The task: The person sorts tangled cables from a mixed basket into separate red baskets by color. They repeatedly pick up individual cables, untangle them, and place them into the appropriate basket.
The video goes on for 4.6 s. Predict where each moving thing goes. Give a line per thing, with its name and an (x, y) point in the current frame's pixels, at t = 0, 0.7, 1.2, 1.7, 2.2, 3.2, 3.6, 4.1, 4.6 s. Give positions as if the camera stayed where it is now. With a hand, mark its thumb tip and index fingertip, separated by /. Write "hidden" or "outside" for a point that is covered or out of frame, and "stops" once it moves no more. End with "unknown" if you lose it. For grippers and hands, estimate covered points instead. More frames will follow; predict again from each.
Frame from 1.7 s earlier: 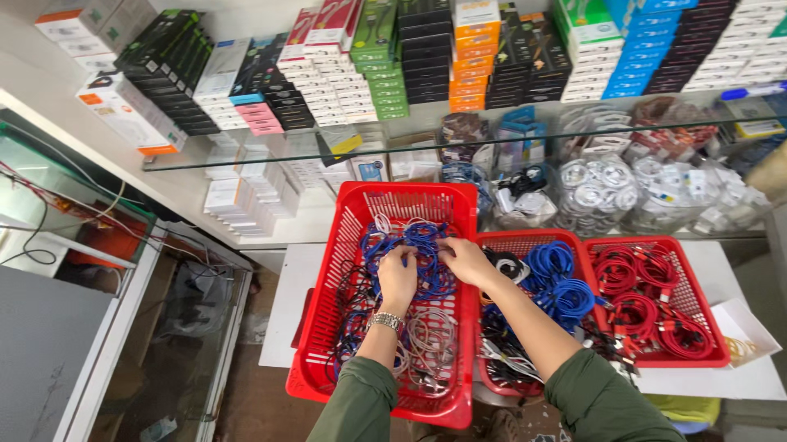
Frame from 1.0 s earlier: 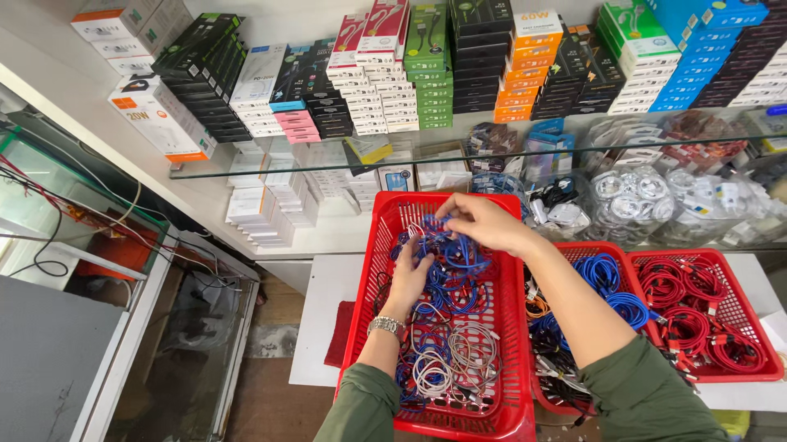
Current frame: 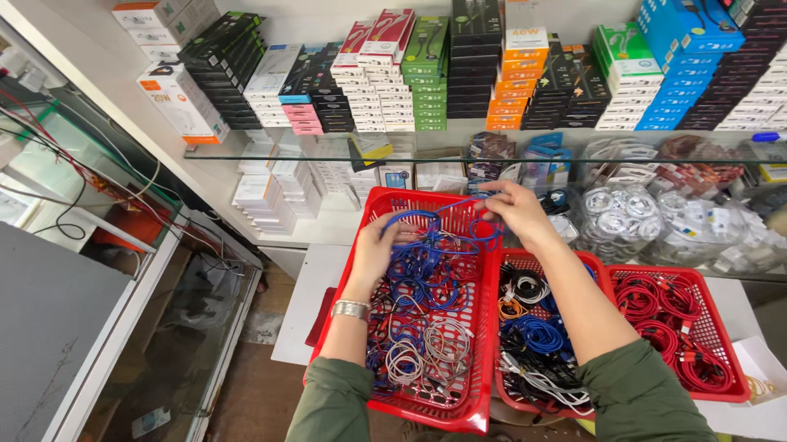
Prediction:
blue braided cable: (449, 228) (414, 245) (444, 244) (440, 226) (412, 235) (434, 237) (457, 234) (475, 239) (470, 242)
left hand: (397, 223)/(407, 211) (403, 213)/(416, 220) (445, 279)/(447, 307) (371, 235)/(393, 245) (362, 211)/(392, 224) (382, 237)/(382, 235) (386, 219)/(393, 216) (385, 217)/(389, 213) (428, 252)/(437, 263)
right hand: (489, 203)/(481, 189) (427, 251)/(423, 247) (442, 187)/(432, 171) (475, 218)/(467, 219) (447, 237)/(446, 245) (477, 238)/(479, 244) (488, 245)/(491, 259) (550, 245)/(559, 247) (510, 233)/(513, 197)

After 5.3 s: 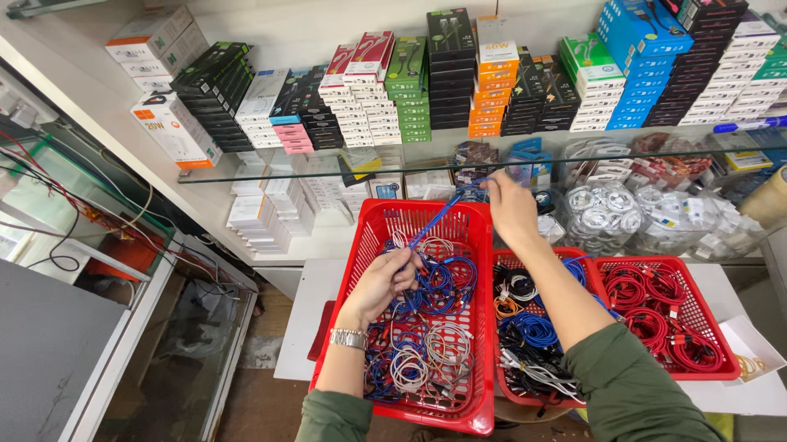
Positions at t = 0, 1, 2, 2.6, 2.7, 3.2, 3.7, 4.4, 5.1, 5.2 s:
blue braided cable: (437, 217) (401, 236) (420, 215) (415, 234) (418, 227) (453, 280) (418, 213) (439, 226) (473, 263) (475, 259)
left hand: (408, 249)/(420, 266) (405, 213)/(414, 226) (408, 215)/(398, 223) (406, 192)/(413, 192) (427, 222)/(423, 220) (455, 267)/(452, 290) (440, 209)/(432, 212) (446, 218)/(456, 220) (479, 248)/(481, 253) (482, 243)/(482, 242)
right hand: (488, 181)/(485, 182) (429, 265)/(424, 268) (498, 233)/(495, 252) (455, 275)/(441, 273) (466, 254)/(452, 247) (539, 215)/(530, 221) (474, 262)/(476, 257) (491, 263)/(476, 266) (496, 246)/(495, 245) (496, 242)/(498, 239)

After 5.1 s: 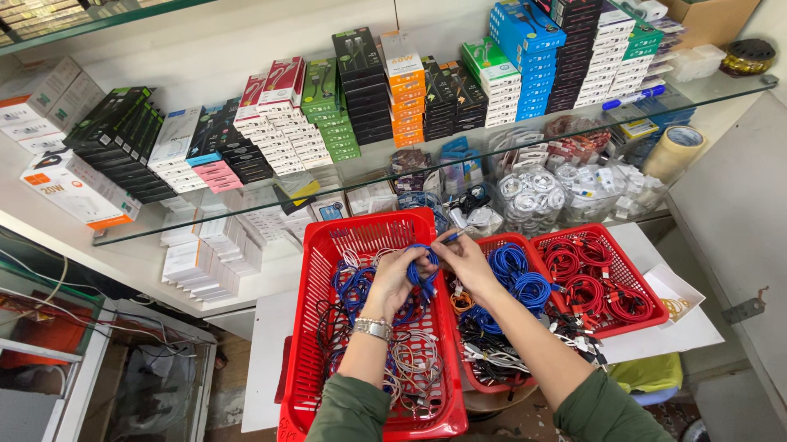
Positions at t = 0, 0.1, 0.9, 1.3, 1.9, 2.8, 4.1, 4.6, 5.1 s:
blue braided cable: (422, 265) (423, 261) (468, 265) (483, 263) (516, 265) (505, 260) stops
blue braided cable: hidden hidden hidden hidden hidden hidden (374, 256) (375, 252) (419, 255)
left hand: (421, 250)/(425, 255) (424, 245)/(425, 243) (464, 258)/(464, 250) (490, 249)/(490, 239) (514, 254)/(517, 241) (479, 309)/(481, 299) (364, 262)/(367, 260) (352, 238)/(367, 231) (398, 284)/(392, 262)
right hand: (437, 245)/(437, 244) (437, 241)/(438, 238) (478, 246)/(476, 238) (502, 245)/(492, 245) (520, 262)/(521, 244) (503, 309)/(505, 282) (384, 245)/(376, 225) (388, 245)/(379, 258) (423, 211)/(410, 216)

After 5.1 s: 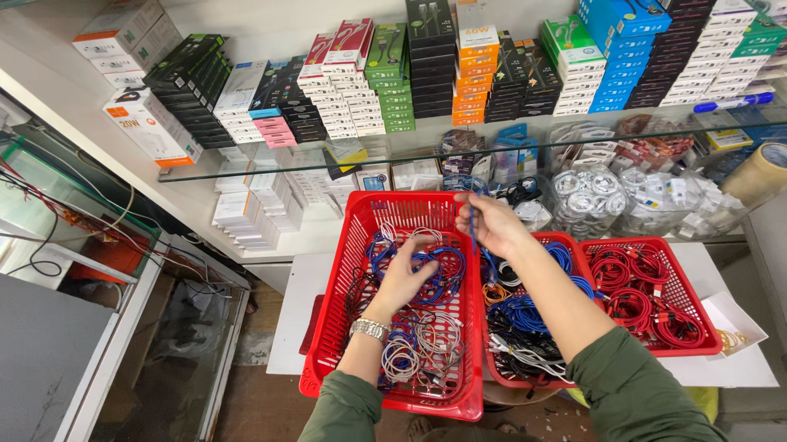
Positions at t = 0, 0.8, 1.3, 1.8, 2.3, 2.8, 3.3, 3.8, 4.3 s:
blue braided cable: (461, 239) (453, 243) (419, 248) (404, 261) (412, 251) (417, 247) (415, 230) (422, 227) (438, 248)
left hand: (436, 265)/(433, 242) (437, 264)/(435, 257) (385, 245)/(396, 258) (413, 245)/(404, 233) (404, 244)/(392, 231) (406, 244)/(392, 231) (398, 232)/(384, 221) (378, 238)/(378, 233) (394, 228)/(396, 223)
right hand: (473, 196)/(458, 199) (472, 190)/(454, 192) (486, 179)/(472, 188) (407, 284)/(413, 281) (447, 248)/(442, 244) (449, 250)/(453, 242) (455, 234)/(456, 222) (501, 215)/(494, 223) (451, 281)/(449, 282)

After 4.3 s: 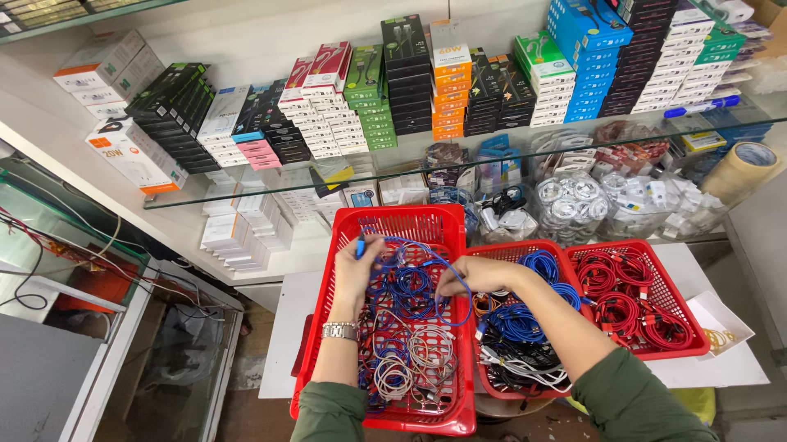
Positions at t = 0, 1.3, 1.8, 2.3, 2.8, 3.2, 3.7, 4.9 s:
blue braided cable: (424, 262) (420, 247) (408, 256) (403, 259) (410, 239) (399, 272) (390, 242) (372, 255)
left hand: (379, 244)/(382, 239) (401, 242)/(403, 243) (417, 273)/(407, 254) (393, 259)/(394, 258) (340, 248)/(353, 248) (383, 242)/(390, 260) (337, 253)/(350, 263) (348, 240)/(360, 242)
right hand: (439, 293)/(437, 294) (444, 256)/(446, 249) (428, 240)/(432, 239) (409, 259)/(414, 261) (501, 228)/(508, 230) (416, 251)/(411, 255) (489, 231)/(488, 225) (390, 272)/(385, 278)

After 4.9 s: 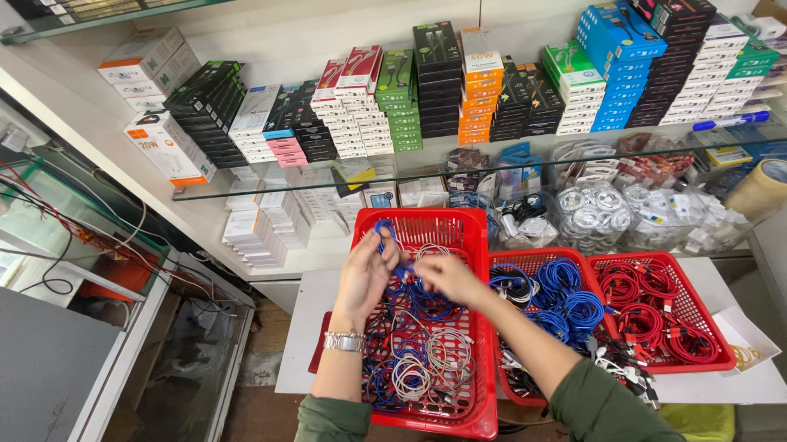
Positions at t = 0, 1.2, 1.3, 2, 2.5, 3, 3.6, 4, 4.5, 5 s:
blue braided cable: (396, 252) (389, 257) (404, 255) (414, 263) (413, 254) (397, 229) (434, 259) (424, 251) (460, 268) (468, 272)
left hand: (375, 234)/(387, 238) (386, 270)/(373, 267) (382, 272)/(372, 275) (396, 239)/(400, 254) (422, 261)/(414, 268) (376, 217)/(386, 223) (418, 239)/(427, 258) (427, 234)/(433, 240) (457, 240)/(464, 253) (459, 265)/(466, 264)
right hand: (412, 269)/(406, 276) (484, 248)/(486, 249) (497, 219)/(494, 224) (426, 268)/(420, 260) (457, 261)/(454, 262) (461, 242)/(457, 247) (466, 246)/(460, 245) (439, 266)/(441, 259) (454, 257)/(461, 252) (479, 266)/(469, 257)

